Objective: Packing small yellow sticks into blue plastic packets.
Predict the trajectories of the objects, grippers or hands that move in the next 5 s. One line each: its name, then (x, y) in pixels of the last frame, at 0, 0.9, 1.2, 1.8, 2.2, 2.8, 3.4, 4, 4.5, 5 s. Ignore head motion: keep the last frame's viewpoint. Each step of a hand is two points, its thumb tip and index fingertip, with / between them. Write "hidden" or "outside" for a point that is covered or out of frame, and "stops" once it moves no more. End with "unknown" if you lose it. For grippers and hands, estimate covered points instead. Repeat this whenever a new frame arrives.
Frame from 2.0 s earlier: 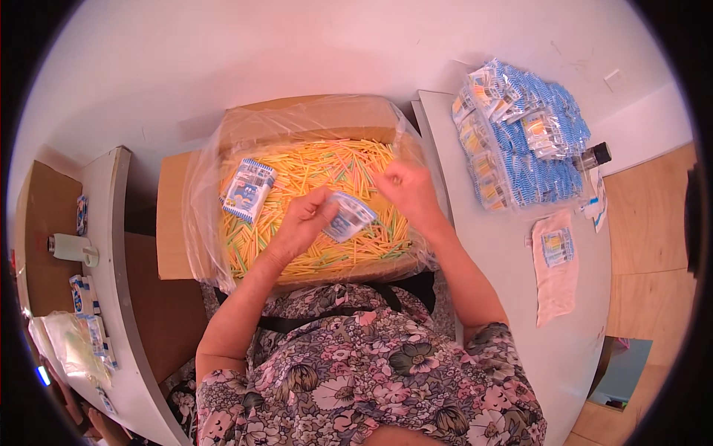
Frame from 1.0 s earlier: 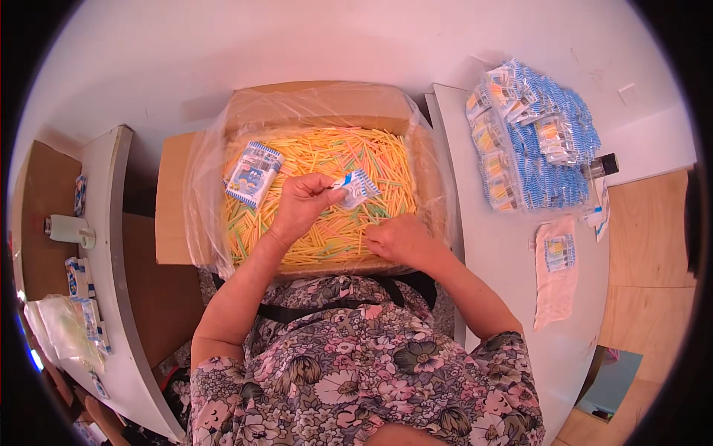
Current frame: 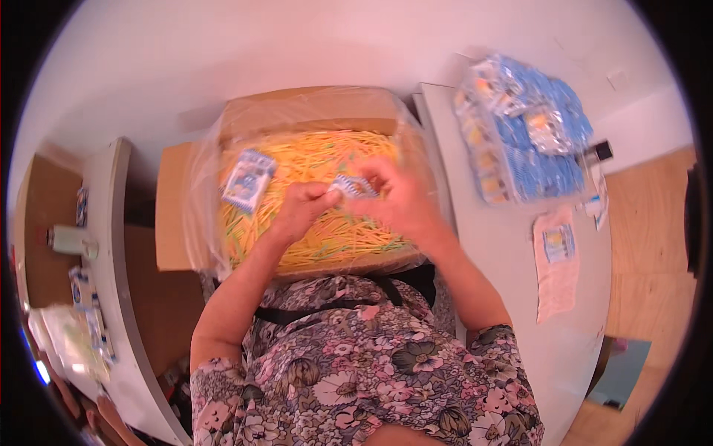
blue striped plastic packet: (354, 187) (553, 238) stops
blue striped plastic packet: hidden (250, 172) (238, 177) (302, 164) (293, 154) (307, 154) (293, 148) (295, 149) (304, 174) (280, 157)
bunch of yellow and green sticks: hidden hidden hidden hidden hidden (375, 199) (358, 169) (350, 150) (349, 157) (366, 159)
left hand: (333, 200)/(337, 201) (244, 175)/(230, 160) (229, 170)/(214, 157) (297, 152)/(304, 147) (289, 148)/(295, 144) (301, 151)/(303, 149) (285, 145)/(291, 141) (288, 146)/(294, 141) (304, 167)/(311, 159) (275, 147)/(287, 137)
right hand: (355, 184)/(361, 180) (563, 234)/(575, 225) (556, 224)/(564, 215) (329, 152)/(332, 148) (378, 213)/(397, 213) (378, 211)/(386, 202) (343, 161)/(344, 169) (339, 131)/(335, 136) (338, 165)/(342, 168) (356, 160)/(359, 157)

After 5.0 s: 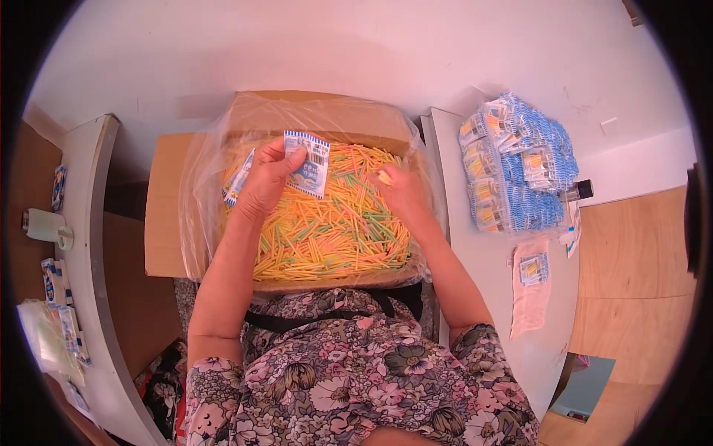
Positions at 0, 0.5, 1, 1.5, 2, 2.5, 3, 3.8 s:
blue striped plastic packet: (306, 164) (313, 168) (341, 226) (348, 220) (350, 226) (348, 201) (352, 197) (363, 199)
bunch of yellow and green sticks: (384, 178) (373, 177) (365, 181) (371, 175) (369, 187) (404, 205) (401, 222) (400, 208)
left hand: (305, 154)/(316, 144) (312, 157)/(320, 151) (348, 222)/(354, 220) (354, 217)/(361, 210) (358, 220)/(362, 212) (351, 198)/(352, 203) (352, 191)/(356, 194) (353, 203)/(357, 198)
right hand: (375, 178)/(377, 175) (367, 177)/(367, 182) (381, 150)/(361, 165) (360, 168)/(359, 149) (347, 184)/(359, 177) (400, 184)/(401, 190) (383, 209)/(387, 210) (390, 184)/(392, 189)

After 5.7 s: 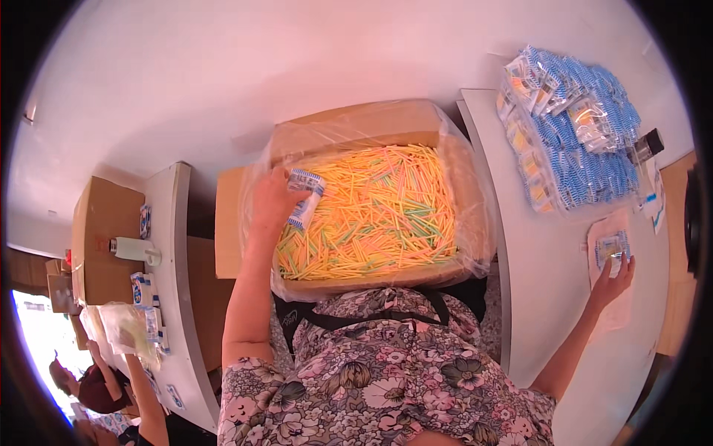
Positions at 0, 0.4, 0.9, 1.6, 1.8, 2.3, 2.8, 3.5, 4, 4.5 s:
blue striped plastic packet: (305, 192) (304, 195) (365, 186) (366, 164) (362, 162) (352, 157) (349, 158) (399, 210) (409, 219) (402, 222)
bunch of yellow and green sticks: hidden hidden hidden hidden (423, 218) (416, 202) (410, 169) (392, 169) (396, 182) (388, 183)
left hand: (304, 192)/(288, 181) (292, 186)/(281, 180) (369, 188)/(368, 172) (360, 171)/(368, 165) (357, 169)/(365, 160) (348, 162)/(355, 155) (342, 162)/(350, 154) (392, 214)/(398, 210) (402, 214)/(406, 205) (395, 212)/(402, 204)
right hand: (614, 259)/(627, 253) (611, 241)/(622, 231) (382, 178)/(387, 168) (428, 235)/(433, 222) (423, 223)/(426, 214) (404, 179)/(406, 185) (394, 144)/(396, 154) (380, 162)/(379, 153) (380, 186)/(394, 178) (373, 184)/(388, 178)

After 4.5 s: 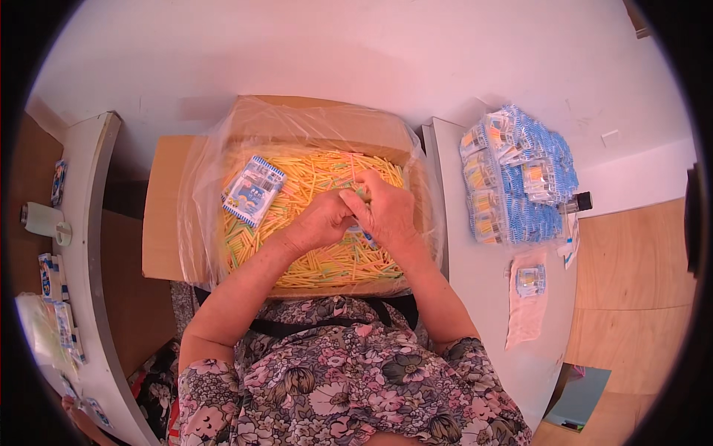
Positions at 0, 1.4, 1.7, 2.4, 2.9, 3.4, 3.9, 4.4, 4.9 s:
blue striped plastic packet: (362, 232) (355, 188) (363, 194) (358, 200) (416, 265) (527, 277) stops
blue striped plastic packet: hidden hidden hidden hidden hidden hidden (244, 180) (262, 187) (320, 156)
bunch of yellow and green sticks: (361, 193) (408, 222) (411, 219) hidden hidden hidden hidden hidden hidden
left hand: (356, 221)/(365, 214) (345, 183)/(351, 189) (349, 198)/(352, 193) (351, 202)/(358, 199) (328, 189)/(337, 187) (287, 160)/(282, 153) (239, 180)/(229, 162) (243, 162)/(241, 160) (317, 152)/(325, 151)
right hand: (347, 191)/(360, 187) (402, 194)/(410, 207) (404, 189)/(410, 201) (373, 182)/(384, 183) (446, 265)/(449, 254) (535, 276)/(547, 271) (536, 286)/(547, 281) (479, 254)/(492, 240) (388, 202)/(396, 204)

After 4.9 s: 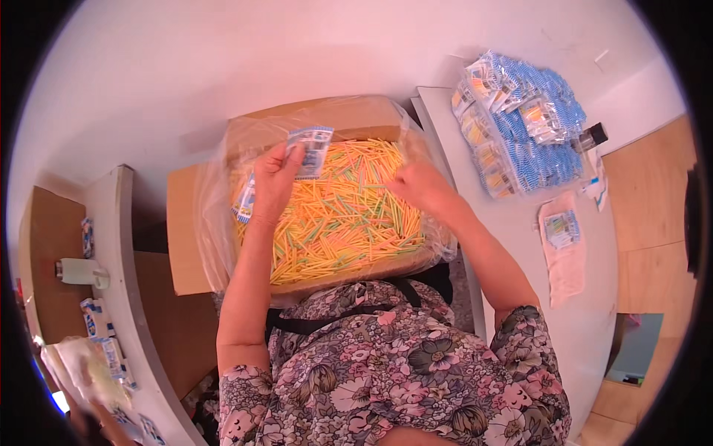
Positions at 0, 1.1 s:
right hand: (387, 179)/(397, 179) (361, 157)/(360, 167)

